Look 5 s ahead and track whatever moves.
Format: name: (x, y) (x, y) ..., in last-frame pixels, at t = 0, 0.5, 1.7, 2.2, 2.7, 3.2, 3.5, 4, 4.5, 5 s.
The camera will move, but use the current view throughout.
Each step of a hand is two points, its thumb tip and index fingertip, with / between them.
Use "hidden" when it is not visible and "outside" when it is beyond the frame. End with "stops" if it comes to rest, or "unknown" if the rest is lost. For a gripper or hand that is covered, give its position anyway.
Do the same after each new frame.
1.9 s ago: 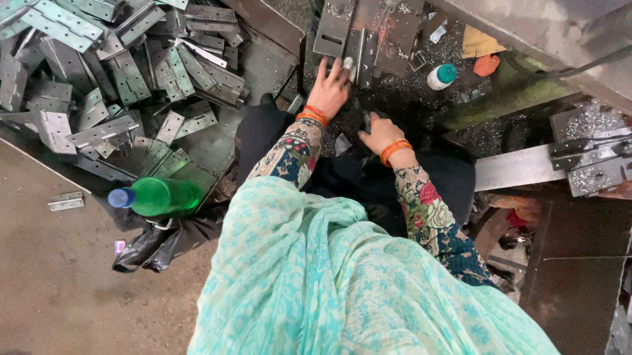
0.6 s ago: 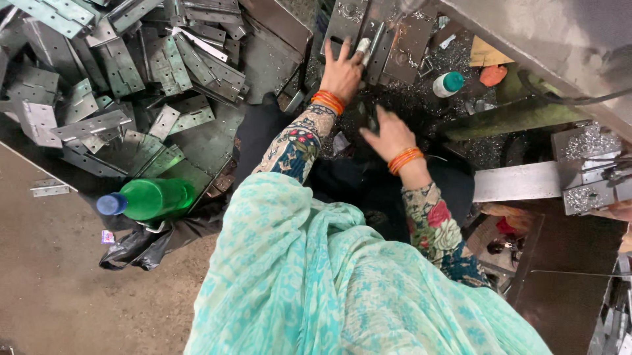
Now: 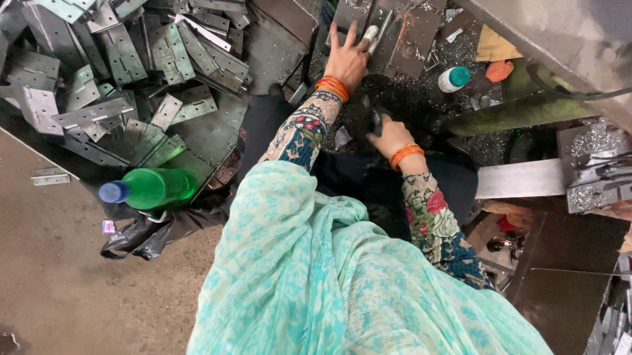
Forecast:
bent metal lever handle: (373, 115) (372, 122) (373, 118) (364, 124) (366, 123) (362, 119) (362, 117) (346, 97) (352, 96) (365, 100)
steel hinge: (382, 33) (382, 29) (385, 16) (388, 8) outside outside outside stops
steel hinge: (171, 54) (171, 54) (171, 54) (171, 54) (171, 54) (171, 54) (171, 54) (171, 54) (161, 42) (340, 25)
left hand: (362, 63)/(366, 52) (367, 61)/(368, 44) (372, 44)/(373, 36) (375, 39)/(377, 26) (376, 26)/(376, 17) (381, 12)/outside (362, 35)/(356, 6) (221, 68)/(201, 61) (170, 62)/(161, 46) (320, 42)/(311, 18)
right hand: (370, 139)/(383, 121) (364, 145)/(381, 122) (368, 143)/(383, 121) (356, 149)/(372, 129) (357, 145)/(375, 124) (356, 145)/(373, 123) (356, 140)/(371, 118) (360, 130)/(372, 113) (362, 132)/(375, 115) (364, 133)/(379, 114)

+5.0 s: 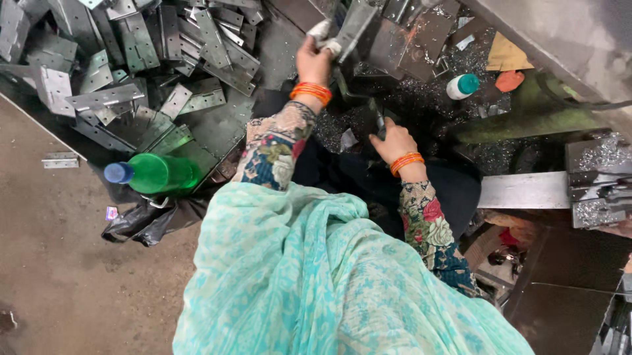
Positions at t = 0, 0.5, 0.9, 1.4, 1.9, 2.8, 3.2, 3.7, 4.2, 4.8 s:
bent metal lever handle: (373, 105) (382, 115) (368, 132) (371, 128) (376, 119) (370, 119) (368, 129) (374, 115) (376, 115) (378, 121)
steel hinge: (354, 32) (389, 37) (392, 37) (397, 29) (404, 14) (395, 10) (402, 13) (394, 16) (384, 49) (421, 59)
left hand: (332, 46)/(326, 23) (377, 81)/(374, 64) (372, 72)/(374, 62) (380, 57)/(382, 46) (387, 44)/(388, 35) (385, 38)/(388, 28) (386, 39)/(389, 26) (380, 47)/(382, 34) (366, 81)/(369, 68) (377, 53)/(382, 41)
right hand: (370, 137)/(386, 119) (370, 138)/(386, 121) (359, 155)/(378, 136) (364, 153)/(382, 132) (372, 144)/(387, 125) (361, 151)/(377, 134) (361, 152)/(380, 133) (370, 139)/(384, 124) (369, 135)/(382, 120) (434, 74)/(443, 70)

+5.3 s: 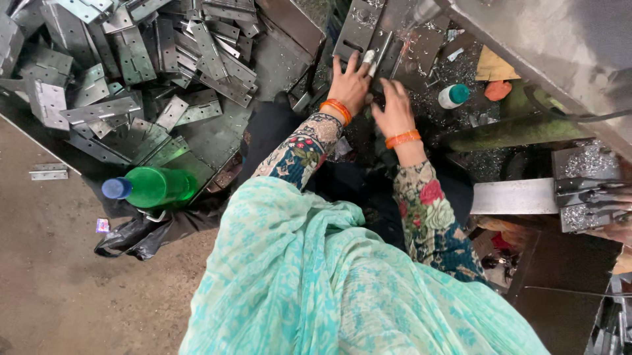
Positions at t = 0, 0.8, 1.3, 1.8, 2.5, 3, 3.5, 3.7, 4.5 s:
bent metal lever handle: (373, 133) (372, 126) (364, 138) (368, 127) (365, 132) (365, 122) (367, 133) (368, 127) (364, 133)
steel hinge: (381, 55) (381, 44) (384, 46) (381, 42) (382, 33) (385, 24) (392, 23) (395, 15) outside
left hand: (370, 100)/(368, 74) (365, 81)/(366, 68) (368, 82)/(366, 72) (365, 73)/(368, 61) (371, 63)/(371, 51) (371, 64)/(372, 56) (374, 56)/(375, 47) (372, 57)/(373, 47) (377, 43)/(377, 36)
right hand: (375, 105)/(383, 78) (366, 155)/(380, 127) (354, 161)/(370, 142) (365, 152)/(379, 132) (359, 156)/(374, 138) (363, 149)/(376, 135) (358, 154)/(373, 138) (359, 150)/(373, 133) (357, 155)/(373, 136)

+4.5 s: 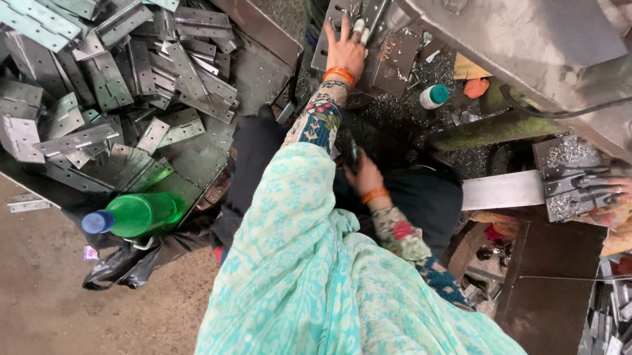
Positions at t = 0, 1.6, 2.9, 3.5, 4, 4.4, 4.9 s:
bent metal lever handle: (353, 146) (346, 120) (345, 115) (338, 122) (352, 128) (351, 135) (355, 135)
steel hinge: (186, 69) hidden (185, 64) (194, 84) (337, 60) (360, 59) (362, 54)
left hand: (358, 57)/(358, 50) (217, 112)/(209, 102) (202, 96)/(184, 79) (207, 110)/(192, 95) (327, 90)/(318, 64) (344, 110)/(354, 98) (348, 94)/(364, 84)
right hand: (347, 167)/(362, 147) (357, 155)/(369, 135) (357, 152)/(368, 132) (351, 152)/(361, 133) (350, 154)/(361, 142) (349, 157)/(360, 140) (349, 162)/(362, 147)

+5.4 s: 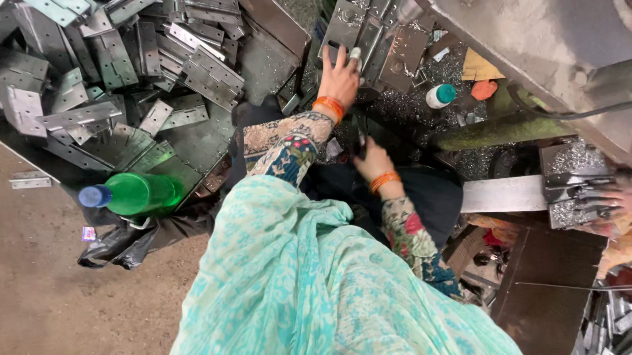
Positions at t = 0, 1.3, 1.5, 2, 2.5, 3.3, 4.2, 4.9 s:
steel hinge: (374, 44) (387, 15) (387, 4) outside (368, 59) (389, 57) (377, 40) (380, 29)
left hand: (357, 79)/(355, 67) (370, 43)/(374, 33) (370, 35)/(373, 26) (363, 45)/(364, 34) (349, 93)/(350, 79) (347, 52)/(343, 26) (359, 77)/(362, 63) (362, 58)/(365, 49)
right hand: (353, 153)/(368, 135) (358, 149)/(371, 129) (353, 152)/(368, 134) (354, 147)/(366, 134) (355, 144)/(368, 129) (410, 74)/(418, 65) (347, 161)/(363, 141) (355, 150)/(369, 132)

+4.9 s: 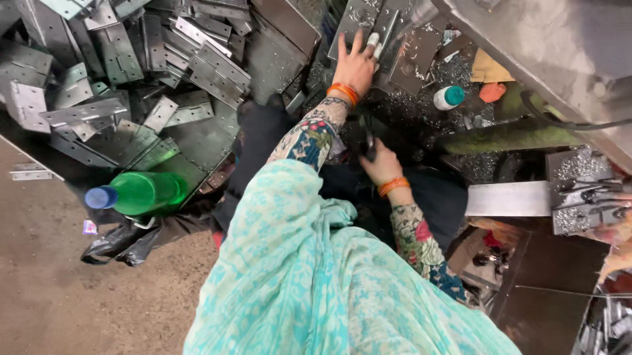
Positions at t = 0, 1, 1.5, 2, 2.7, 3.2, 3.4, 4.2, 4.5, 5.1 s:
bent metal lever handle: (367, 132) (361, 142) (362, 141) (346, 113) (352, 116) (371, 127) stops
steel hinge: (387, 35) (394, 31) (398, 13) (389, 19) (389, 19) (389, 19) (389, 19) (389, 19) (389, 19) hidden
steel hinge: (218, 75) (218, 75) (218, 75) (218, 75) (210, 61) (387, 63) (385, 59) (382, 60) (380, 62) (386, 42)
left hand: (367, 63)/(371, 53) (375, 68)/(378, 57) (377, 53)/(381, 39) (287, 49)/(278, 35) (225, 73)/(199, 69) (373, 98)/(368, 72) (377, 101)/(370, 72) (373, 103)/(373, 87) (372, 105)/(374, 90) (373, 85)/(371, 77)
right hand: (358, 155)/(373, 136) (350, 166)/(366, 148) (353, 161)/(371, 143) (358, 151)/(370, 132) (357, 151)/(373, 131) (361, 154)/(377, 133) stops

